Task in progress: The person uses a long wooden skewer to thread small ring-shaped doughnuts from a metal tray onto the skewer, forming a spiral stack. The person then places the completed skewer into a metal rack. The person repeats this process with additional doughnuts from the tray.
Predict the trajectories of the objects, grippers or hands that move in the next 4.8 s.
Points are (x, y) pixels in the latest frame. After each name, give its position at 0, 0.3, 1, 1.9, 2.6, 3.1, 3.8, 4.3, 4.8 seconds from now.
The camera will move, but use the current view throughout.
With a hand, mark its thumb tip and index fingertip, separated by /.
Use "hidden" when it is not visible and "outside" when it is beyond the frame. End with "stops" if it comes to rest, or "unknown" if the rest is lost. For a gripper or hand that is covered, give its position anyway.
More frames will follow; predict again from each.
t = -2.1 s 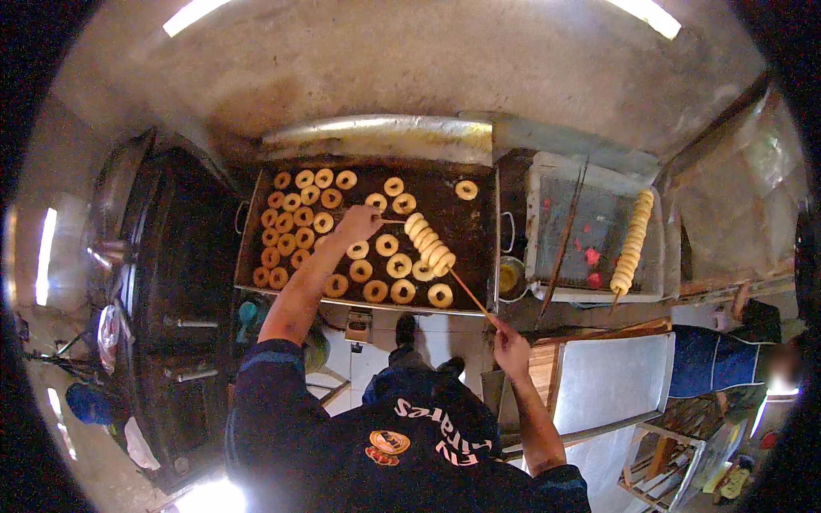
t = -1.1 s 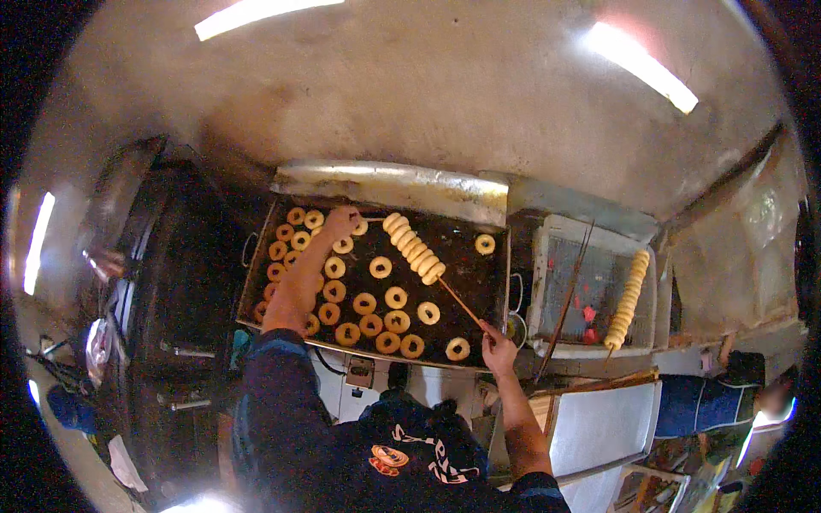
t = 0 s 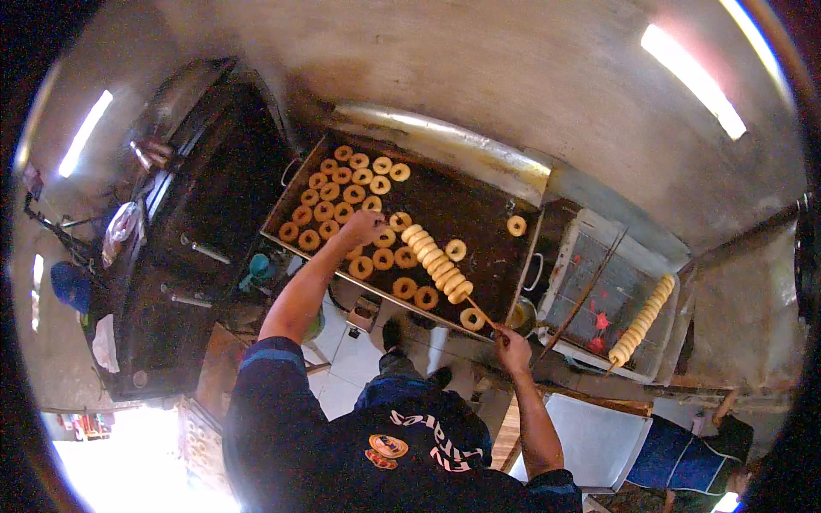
short wooden stick: (390, 227) (383, 218) (395, 276) (367, 220) (343, 188) (367, 255) (359, 221) (343, 194) (345, 188)
long wooden doughnut skewer: (449, 278) (445, 271) (468, 320) (435, 272) (418, 244) (442, 292) (428, 272) (411, 243) (403, 240)
left hand: (384, 226)/(379, 223) (377, 211)/(369, 209) (378, 269)/(370, 267) (359, 224)/(351, 219) (333, 186)/(326, 188) (348, 249)/(342, 246) (346, 221)/(341, 220) (331, 196)/(327, 192) (336, 185)/(330, 183)
right hand: (499, 338)/(500, 327) (499, 335)/(500, 323) (536, 366)/(533, 356) (491, 324)/(490, 314) (478, 307)/(477, 299) (494, 328)/(501, 325) (477, 313)/(483, 309) (461, 292)/(466, 290) (457, 289)/(462, 289)

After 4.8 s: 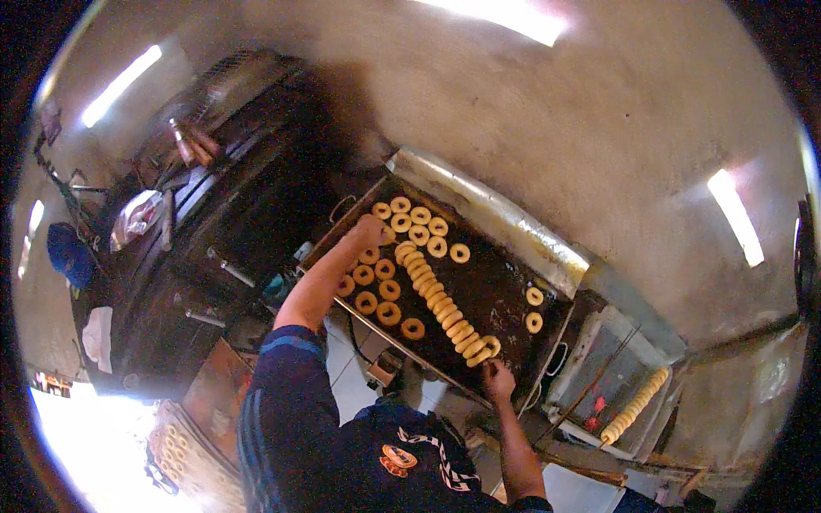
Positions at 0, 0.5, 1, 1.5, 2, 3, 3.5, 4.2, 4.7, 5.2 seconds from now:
short wooden stick: (394, 240) (409, 250) (434, 268) (360, 345) (452, 350) (482, 371) (488, 353) (528, 322) (522, 285) (515, 310)
long wooden doughnut skewer: (443, 307) (472, 231) (498, 275) (508, 307) (623, 397) stops
long dark doughnut skewer: (594, 382) (594, 382) (594, 382) (594, 382) (594, 382) (617, 375) (533, 460) (520, 406) (530, 374) (524, 392)
left hand: (386, 234)/(380, 230) (487, 188)/(485, 183) (409, 295)/(409, 284) (337, 362)/(341, 361) (421, 362)/(421, 361) (461, 369)/(460, 364) (481, 350)/(478, 346) (521, 314)/(518, 309) (518, 279)/(513, 275) (506, 304)/(504, 301)
right hand: (487, 364)/(490, 364) (502, 328)/(502, 326) (513, 352)/(513, 351) (482, 377)/(478, 377) (587, 430)/(582, 434) (561, 435)/(562, 435) outside/(525, 511) (497, 463)/(507, 451) (513, 444)/(523, 430) (516, 467)/(524, 455)

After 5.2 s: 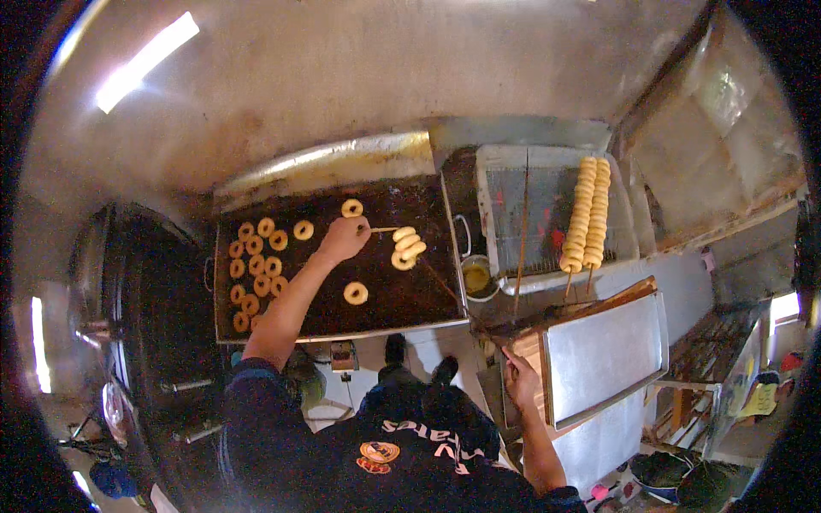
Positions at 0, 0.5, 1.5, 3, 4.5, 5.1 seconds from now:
short wooden stick: (382, 230) (377, 263) (312, 257) (271, 292) (259, 304) (293, 331)
long dark doughnut skewer: (449, 292) (459, 311) (417, 298) (370, 296) (341, 299) (371, 315)
left hand: (369, 232)/(367, 231) (363, 259)/(358, 258) (307, 260)/(302, 262) (258, 298)/(258, 299) (248, 301)/(244, 304) (283, 340)/(278, 340)
right hand: (510, 361)/(506, 345) (527, 363)/(522, 350) (487, 330)/(478, 318) (452, 313)/(445, 303) (412, 299)/(403, 292) (441, 303)/(430, 297)

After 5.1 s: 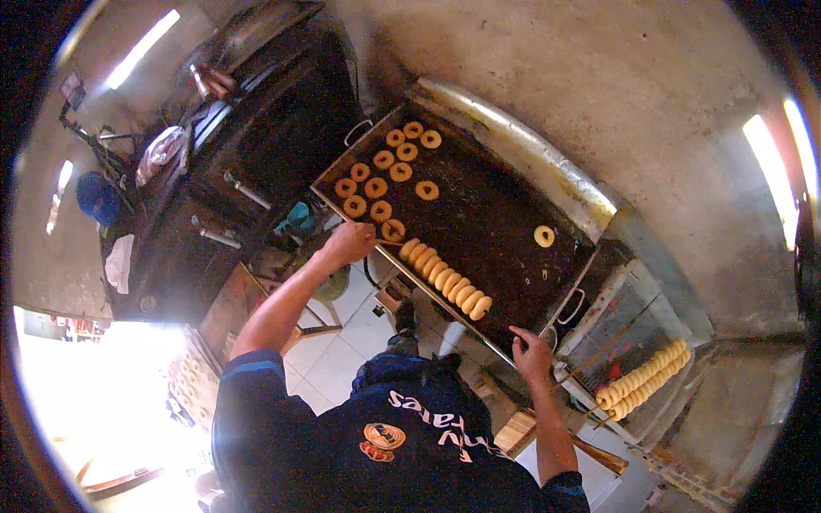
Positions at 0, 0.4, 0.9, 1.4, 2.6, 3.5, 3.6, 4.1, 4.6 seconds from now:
short wooden stick: (387, 242) (372, 224) (362, 210) (369, 201) (350, 203) (327, 170) (327, 153) (331, 166) (282, 204)
long dark doughnut skewer: (460, 294) (455, 285) (446, 271) (433, 251) (424, 255) (404, 226) (407, 219) (453, 197) (470, 157)
left hand: (373, 240)/(367, 236) (361, 222)/(354, 219) (357, 193)/(351, 193) (353, 197)/(347, 197) (344, 193)/(339, 189) (313, 168)/(311, 168) (309, 153)/(308, 153) (302, 194)/(303, 189) (253, 230)/(258, 227)
right hand: (516, 337)/(513, 326) (512, 334)/(508, 323) (501, 319)/(497, 308) (486, 301)/(484, 289) (486, 302)/(488, 294) (462, 284)/(467, 280) (459, 277)/(465, 274) (482, 283)/(490, 286) (492, 266)/(499, 271)

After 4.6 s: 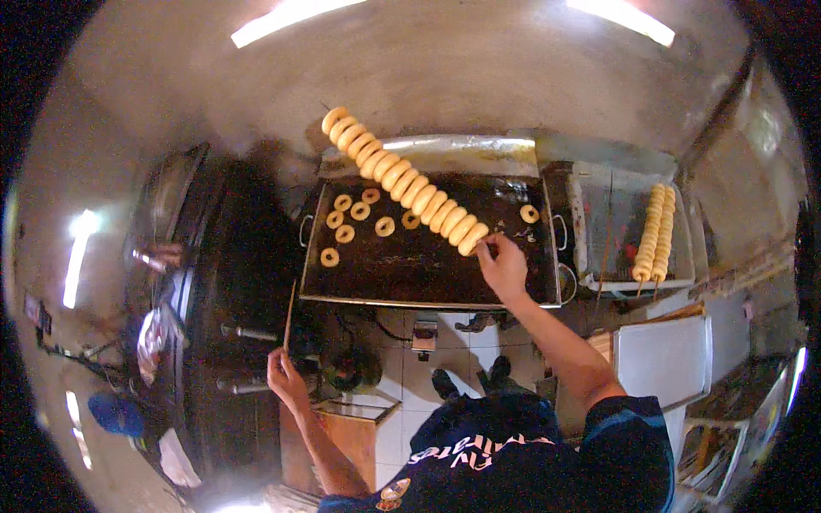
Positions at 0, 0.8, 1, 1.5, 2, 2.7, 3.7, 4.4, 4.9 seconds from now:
short wooden stick: (290, 318) (477, 270) (504, 267) (542, 268) (506, 255) (484, 210) (442, 217) (409, 233) (376, 228)
long dark doughnut skewer: (407, 183) (623, 231) (640, 233) stops
long brown wooden doughnut skewer: (607, 246) (607, 246) (607, 246) (608, 233) (575, 270) (563, 267) (513, 258) (477, 249) (438, 241)
left hand: (281, 354)/(283, 350) (447, 290)/(446, 289) (477, 281)/(477, 280) (517, 280)/(516, 278) (484, 268)/(483, 265) (467, 216)/(465, 215) (436, 211)/(433, 211) (395, 236)/(390, 239) (364, 232)/(359, 233)
right hand: (482, 245)/(489, 246) (613, 285)/(615, 289) (622, 276)/(625, 280) (589, 295)/(600, 293) (596, 335)/(596, 316) (578, 332)/(578, 311) (566, 304)/(561, 292) (530, 277)/(519, 265) (492, 267)/(482, 255)

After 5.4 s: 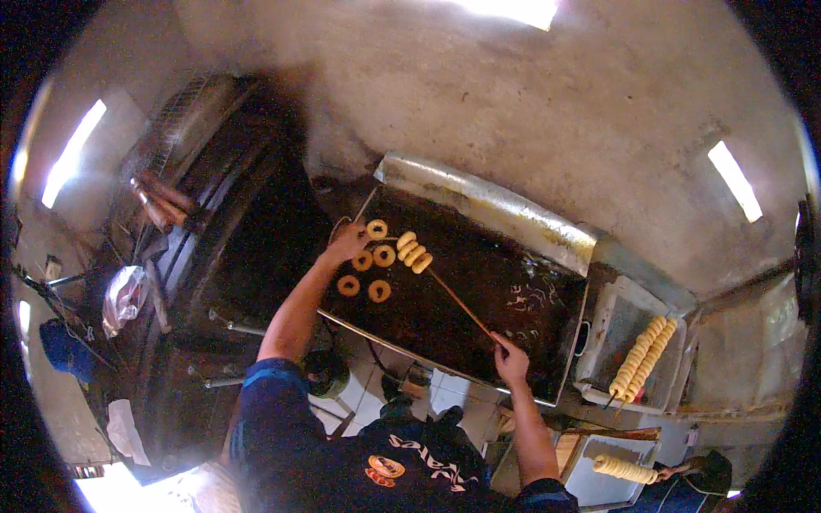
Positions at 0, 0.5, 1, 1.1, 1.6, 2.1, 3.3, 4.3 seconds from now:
short wooden stick: (382, 239) (361, 278) (343, 303) (335, 295) (352, 281) (353, 257) (358, 231) (410, 216)
long brown wooden doughnut skewer: (448, 291) (447, 349) (421, 333) (419, 335) (420, 320) (420, 303) (418, 291) (447, 261)
left hand: (371, 236)/(364, 237) (353, 287)/(343, 286) (329, 303)/(321, 301) (323, 293)/(315, 292) (339, 278)/(333, 277) (341, 260)/(336, 259) (352, 234)/(346, 231) (398, 222)/(397, 216)
right hand: (498, 349)/(496, 338) (507, 389)/(501, 376) (482, 368)/(476, 356) (484, 369)/(477, 357) (476, 362)/(474, 351) (483, 362)/(481, 352) (471, 346)/(469, 335) (479, 341)/(484, 343)

